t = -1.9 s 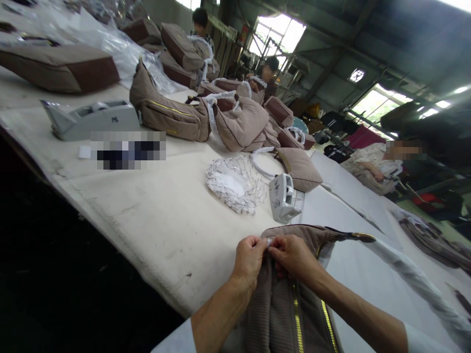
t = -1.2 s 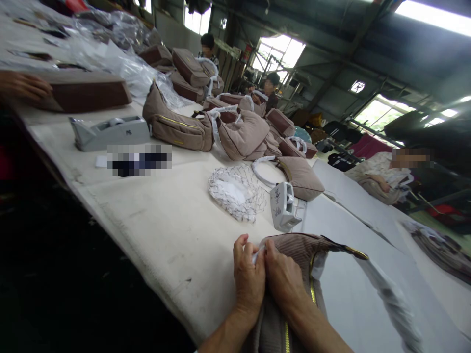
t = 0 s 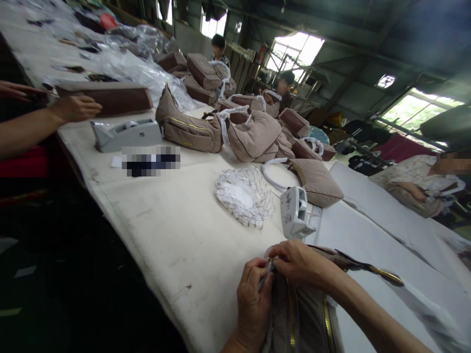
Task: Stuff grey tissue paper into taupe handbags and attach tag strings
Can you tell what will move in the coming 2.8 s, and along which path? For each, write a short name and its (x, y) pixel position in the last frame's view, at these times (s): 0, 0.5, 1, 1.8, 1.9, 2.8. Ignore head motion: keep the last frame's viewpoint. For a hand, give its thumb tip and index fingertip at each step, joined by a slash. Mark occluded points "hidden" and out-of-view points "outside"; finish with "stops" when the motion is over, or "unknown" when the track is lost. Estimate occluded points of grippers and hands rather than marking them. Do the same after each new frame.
right hand: (280, 261)/(269, 265) (269, 253)/(265, 259) (274, 257)/(269, 266) (275, 275)/(268, 270) (274, 271)/(270, 274) (273, 265)/(273, 273)

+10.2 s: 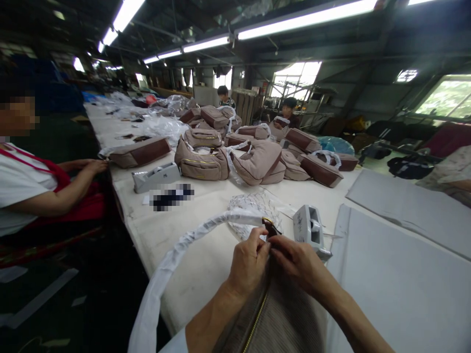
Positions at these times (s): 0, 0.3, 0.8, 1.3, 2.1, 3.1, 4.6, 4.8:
taupe handbag with gold zippers: (274, 316) (277, 315) (262, 329) outside (286, 344) (289, 346) (299, 329) (301, 330)
small white tissue paper piece: (264, 240) (259, 246) (249, 255) (277, 273) (266, 271) (269, 284) (282, 280) (282, 282)
left hand: (268, 243)/(269, 236) (272, 246)/(271, 229) (258, 255)/(259, 260) (276, 273)/(281, 280) (274, 272)/(275, 270) (270, 268)/(271, 271) (283, 285)/(277, 298) (284, 286)/(279, 298)
right hand: (275, 251)/(267, 246) (275, 251)/(269, 252) (262, 256)/(259, 262) (285, 283)/(276, 267) (284, 270)/(281, 277) (281, 283)/(276, 275) (325, 265)/(332, 277) (341, 275)/(340, 284)

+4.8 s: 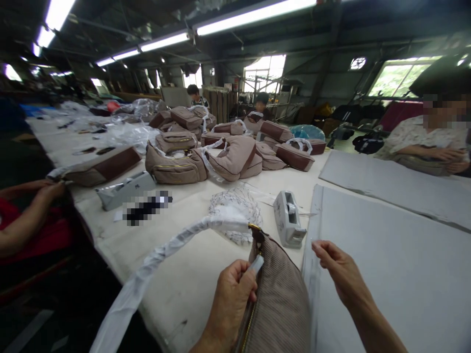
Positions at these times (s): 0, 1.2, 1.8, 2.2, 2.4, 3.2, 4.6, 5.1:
taupe handbag with gold zippers: (274, 304) (273, 328) (275, 334) (273, 332) (271, 330) (266, 322) hidden (237, 334)
small white tissue paper piece: (256, 266) (261, 285) (265, 281) (264, 283) (264, 279) (253, 287) hidden (225, 259)
left hand: (257, 269)/(254, 282) (265, 279)/(270, 288) (267, 279)/(264, 287) (267, 282)/(264, 291) (268, 282)/(265, 292) (255, 281)/(253, 284) unknown
right hand: (309, 247)/(310, 255) (263, 268)/(280, 284) (262, 279)/(270, 288) (267, 274)/(275, 284) (267, 264)/(264, 266) (261, 273)/(260, 287) unknown

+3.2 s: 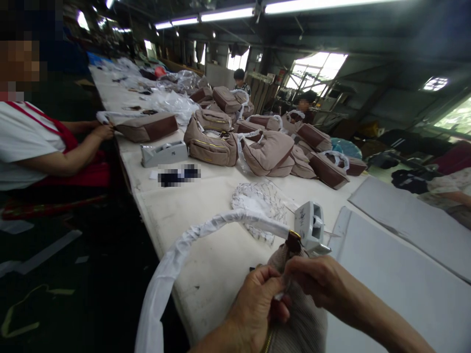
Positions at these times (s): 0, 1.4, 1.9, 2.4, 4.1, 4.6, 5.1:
taupe handbag with gold zippers: (294, 322) hidden (254, 317) (278, 319) (273, 279) (265, 304) (257, 304)
small white tissue paper piece: (284, 284) hidden (252, 247) (313, 336) hidden hidden hidden
small white tissue paper piece: hidden hidden hidden hidden hidden (266, 253) (244, 252)

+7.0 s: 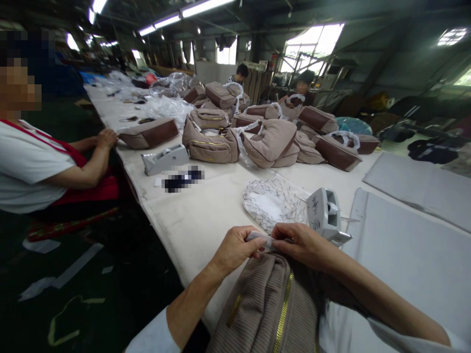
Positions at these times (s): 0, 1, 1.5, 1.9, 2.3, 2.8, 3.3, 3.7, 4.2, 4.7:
taupe handbag with gold zippers: (272, 309) (272, 302) (273, 305) (274, 305) (275, 306) (277, 301) (294, 282) (293, 283) (285, 283) (354, 337)
small white tissue paper piece: (260, 238) (261, 238) (262, 240) (270, 248) (268, 250) (261, 249) (267, 254) (266, 253) (257, 252) (319, 282)
left hand: (270, 240)/(268, 244) (266, 240)/(268, 243) (265, 244)/(269, 243) (265, 249)/(271, 249) (264, 249)/(272, 253) (272, 252)/(269, 259) (271, 253)/(264, 264) (270, 253)/(261, 265) (262, 252)/(257, 263) (326, 280)/(324, 290)
right hand: (274, 243)/(273, 245) (270, 243)/(272, 249) (272, 246)/(271, 251) (274, 236)/(275, 251) (272, 252)/(275, 256) (272, 256)/(272, 256) (348, 226)/(347, 234) (355, 234)/(355, 241) unknown

